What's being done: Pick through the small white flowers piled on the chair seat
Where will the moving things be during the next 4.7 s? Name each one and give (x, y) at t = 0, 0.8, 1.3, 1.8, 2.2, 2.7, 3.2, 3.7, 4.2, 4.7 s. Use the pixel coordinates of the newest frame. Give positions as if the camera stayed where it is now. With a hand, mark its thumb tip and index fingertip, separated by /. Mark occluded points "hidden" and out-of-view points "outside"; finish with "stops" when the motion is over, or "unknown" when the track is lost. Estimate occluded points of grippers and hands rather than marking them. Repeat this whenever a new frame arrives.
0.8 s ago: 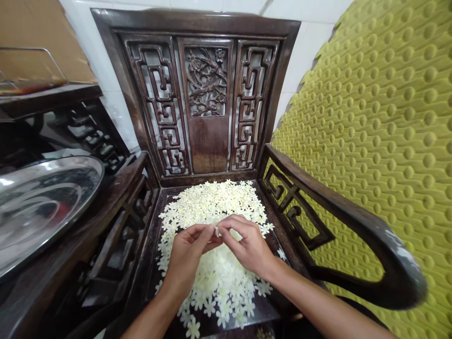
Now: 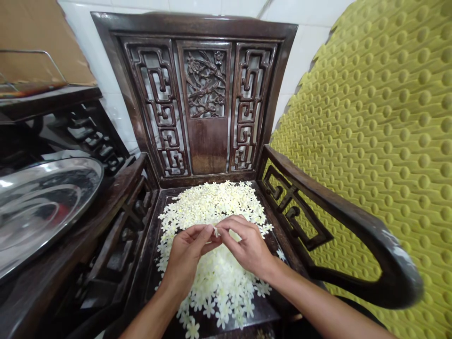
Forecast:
small white flower: (216, 231) (214, 233) (226, 219) (228, 213) hidden hidden hidden hidden hidden hidden
small white flower: hidden hidden hidden hidden hidden (222, 214) (216, 228) (219, 228) (220, 228) (223, 223)
left hand: (212, 226)/(216, 231) (215, 229)/(215, 235) (206, 223)/(203, 227) (195, 216)/(192, 215) (200, 220)/(198, 221) (212, 227)/(210, 217) (218, 231)/(221, 226) (217, 229)/(219, 228) (225, 237)/(225, 237) (224, 226)/(221, 229)
right hand: (221, 229)/(215, 233) (220, 232)/(215, 234) (230, 219)/(227, 225) (234, 213)/(230, 213) (222, 210)/(217, 209) (225, 213)/(223, 214) (220, 230)/(215, 230) (219, 233)/(218, 225) (223, 228)/(227, 242) (229, 216)/(225, 234)

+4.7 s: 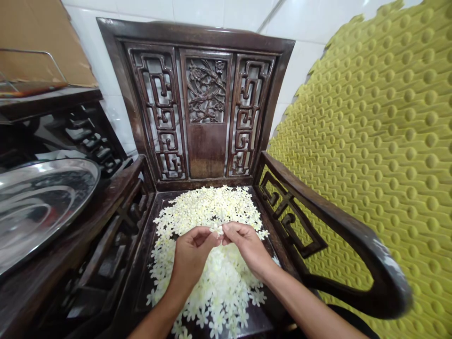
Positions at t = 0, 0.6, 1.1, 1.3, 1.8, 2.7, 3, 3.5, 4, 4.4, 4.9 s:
left hand: (220, 233)/(217, 236) (222, 238)/(222, 239) (226, 238)/(226, 243) (224, 237)/(227, 237) (227, 239)/(233, 245) (217, 236)/(219, 230) (220, 238)/(220, 239) (219, 234)/(218, 238) (223, 238)/(221, 240) (224, 238)/(222, 241) (225, 238)/(220, 231)
right hand: (225, 223)/(221, 241) (223, 231)/(223, 239) (229, 224)/(224, 240) (226, 222)/(224, 236) (224, 226)/(227, 243) (222, 233)/(217, 238) (224, 233)/(225, 239) (223, 233)/(222, 244) (222, 234)/(219, 241) (226, 227)/(225, 246) (223, 228)/(219, 230)

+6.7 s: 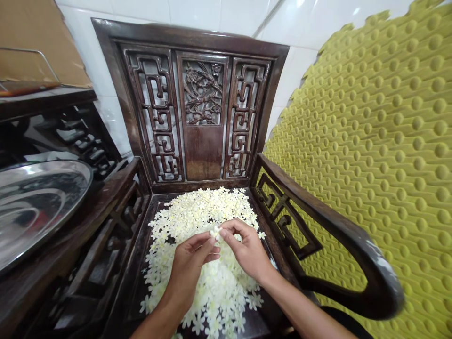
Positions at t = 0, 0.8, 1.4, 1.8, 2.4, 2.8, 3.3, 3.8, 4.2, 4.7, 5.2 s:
small white flower: (215, 233) (214, 234) (204, 232) (210, 234) (211, 237) (207, 232) (211, 234) (200, 236) (210, 237) (213, 239) (214, 240)
left hand: (215, 237)/(215, 236) (222, 243)/(219, 233) (208, 231)/(204, 231) (214, 234)/(212, 241) (211, 233)/(210, 240) (212, 233)/(214, 236) (212, 232)/(217, 227) (202, 234)/(203, 221) (213, 236)/(205, 216) (215, 237)/(217, 239) (215, 237)/(209, 240)
right hand: (222, 229)/(220, 232) (223, 235)/(220, 242) (226, 223)/(227, 232) (220, 229)/(220, 236) (220, 238)/(214, 238) (221, 232)/(222, 222) (217, 236)/(213, 236) (224, 231)/(222, 236) (215, 239)/(215, 244) (216, 236)/(216, 239) (215, 237)/(213, 242)

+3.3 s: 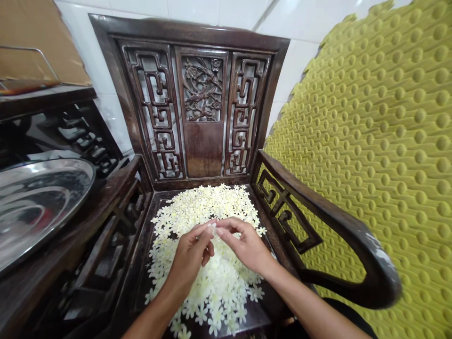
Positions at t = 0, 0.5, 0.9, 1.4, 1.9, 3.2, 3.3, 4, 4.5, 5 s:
small white flower: (213, 229) (202, 231) (212, 232) (215, 233) (216, 234) (223, 232) (222, 232) (226, 221) (218, 230) (215, 234)
left hand: (214, 227)/(218, 222) (204, 229)/(204, 216) (214, 230)/(207, 211) (217, 232)/(219, 234) (216, 232)/(210, 235) (221, 234)/(224, 238) (221, 235)/(225, 238) (208, 231)/(206, 236) (215, 232)/(212, 227) (215, 235)/(219, 231)
right hand: (219, 230)/(214, 231) (226, 226)/(223, 231) (217, 234)/(217, 238) (218, 230)/(217, 233) (217, 232)/(215, 236) (223, 234)/(223, 233) (223, 234)/(223, 232) (228, 218)/(230, 226) (222, 225)/(221, 231) (217, 233)/(217, 233)

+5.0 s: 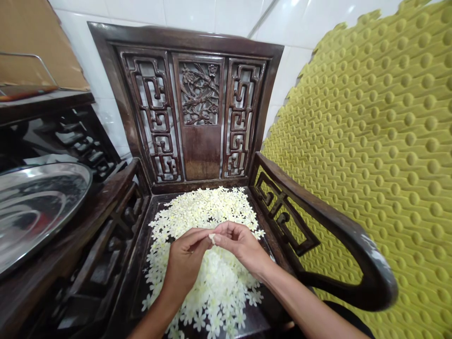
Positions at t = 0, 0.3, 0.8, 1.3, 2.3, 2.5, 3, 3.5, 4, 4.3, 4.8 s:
small white flower: (213, 237) (212, 238) (217, 234) (214, 237) (214, 233) (211, 236) (211, 237) (218, 237) (215, 236) (217, 235) (221, 230)
left hand: (212, 238)/(216, 234) (215, 238)/(209, 239) (219, 241)/(215, 238) (212, 236)/(212, 239) (214, 237)/(211, 234) (214, 238)/(212, 237) (215, 239)/(213, 233) (222, 245)/(214, 243) (219, 241)/(211, 237) (215, 238)/(209, 237) (211, 235)/(203, 237)
right hand: (215, 237)/(215, 237) (213, 238)/(214, 241) (216, 233)/(214, 238) (216, 233)/(213, 240) (216, 233)/(211, 231) (217, 234)/(208, 234) (213, 238)/(213, 243) (220, 231)/(221, 246) (220, 232)/(219, 244) (221, 228)/(219, 237) (225, 222)/(224, 237)

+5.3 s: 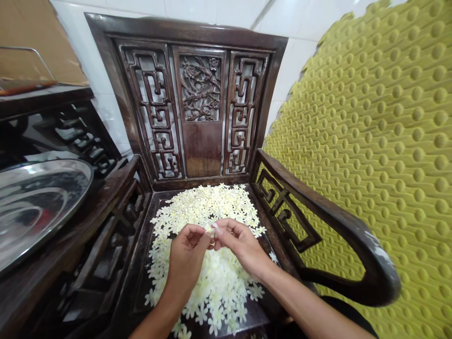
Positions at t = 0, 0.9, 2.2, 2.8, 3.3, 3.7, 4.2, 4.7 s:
small white flower: (213, 229) (215, 232) (218, 233) (214, 233) (220, 235) (221, 234) (213, 229) (214, 232)
left hand: (214, 232)/(206, 236) (212, 233)/(206, 236) (222, 239)/(220, 237) (217, 236)/(217, 239) (224, 242)/(220, 239) (224, 241)/(218, 239) (217, 236)/(213, 235) (217, 236)/(213, 238)
right hand: (219, 226)/(214, 229) (217, 231)/(218, 230) (223, 229)/(220, 237) (217, 233)/(216, 234) (221, 228)/(224, 239) (222, 227)/(225, 242) (218, 229)/(215, 238) (219, 230)/(216, 235)

